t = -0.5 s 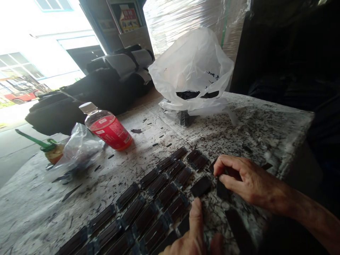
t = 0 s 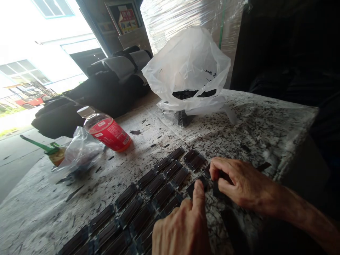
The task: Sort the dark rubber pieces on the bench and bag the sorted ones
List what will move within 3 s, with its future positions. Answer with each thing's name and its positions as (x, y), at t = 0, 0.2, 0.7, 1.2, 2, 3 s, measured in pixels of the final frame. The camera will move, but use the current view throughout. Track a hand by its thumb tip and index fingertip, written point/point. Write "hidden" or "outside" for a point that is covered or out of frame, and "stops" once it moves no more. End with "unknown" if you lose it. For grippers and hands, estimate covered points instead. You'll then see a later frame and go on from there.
bunch of dark rubber pieces: (224, 177) (225, 176) (232, 171) (233, 171) (235, 170) hidden
flat dark rubber piece: (195, 188) (199, 186) hidden hidden (202, 184) (182, 213)
left hand: (182, 216)/(197, 180) (185, 202)/(199, 173) (187, 199)/(201, 174) (190, 200)/(201, 174) (194, 187)/(200, 174) (171, 171)/(182, 169)
right hand: (225, 181)/(218, 182) (224, 179)/(219, 181) (227, 174)/(222, 176) (239, 186)/(223, 191) (229, 166)/(221, 167) (191, 214)/(184, 200)

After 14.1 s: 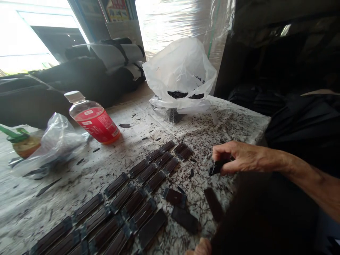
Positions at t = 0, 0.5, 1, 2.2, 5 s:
bunch of dark rubber pieces: (219, 166) outside (258, 221) outside outside
right hand: (223, 173)/(222, 168) outside (254, 235)/(250, 227) outside outside

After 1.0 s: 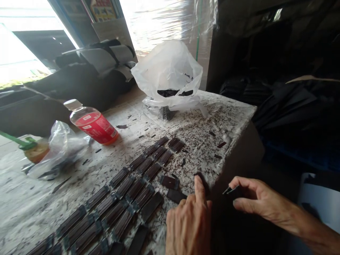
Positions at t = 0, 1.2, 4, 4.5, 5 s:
bunch of dark rubber pieces: (235, 193) (217, 248) (150, 239) outside outside
right hand: (231, 203)/(230, 199) outside/(213, 252) (151, 249)/(134, 249) outside outside

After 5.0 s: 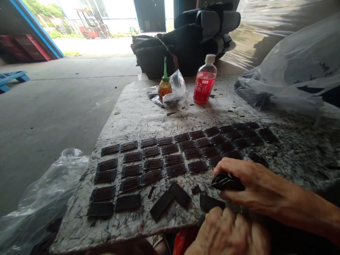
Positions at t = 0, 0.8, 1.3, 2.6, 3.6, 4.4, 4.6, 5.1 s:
bunch of dark rubber pieces: (227, 183) (216, 202) (214, 200) (182, 193) (176, 196) (130, 206) (127, 211) (128, 213)
flat dark rubber piece: (128, 203) (128, 203) (128, 203) (128, 203) (128, 203) (126, 210) hidden hidden
flat dark rubber piece: (101, 210) (101, 210) (101, 210) (101, 210) (101, 210) (107, 215) (104, 217) (102, 226)
small bunch of dark rubber pieces: hidden hidden hidden (152, 244) outside hidden hidden hidden
left hand: (245, 225)/(253, 233) outside (156, 210)/(157, 206) (150, 249)/(154, 245) outside (90, 228)/(99, 218) (86, 229)/(97, 218) (90, 238)/(92, 235)
right hand: (227, 191)/(216, 182) (217, 205)/(211, 197) (216, 205)/(211, 197) (182, 205)/(181, 189) (173, 206)/(174, 194) (129, 215)/(127, 202) (127, 216)/(123, 208) (128, 219)/(123, 211)

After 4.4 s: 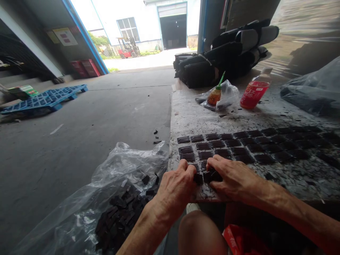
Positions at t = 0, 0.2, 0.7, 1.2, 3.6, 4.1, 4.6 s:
small bunch of dark rubber pieces: hidden hidden hidden (200, 186) outside outside hidden
left hand: (190, 183)/(193, 179) (191, 182)/(194, 178) (193, 189)/(195, 187) (198, 191)/(197, 189) outside outside outside
right hand: (215, 180)/(209, 172) (215, 180)/(210, 175) (215, 183)/(209, 178) (208, 189)/(209, 178) (106, 242)/(97, 231) outside/(152, 248) outside

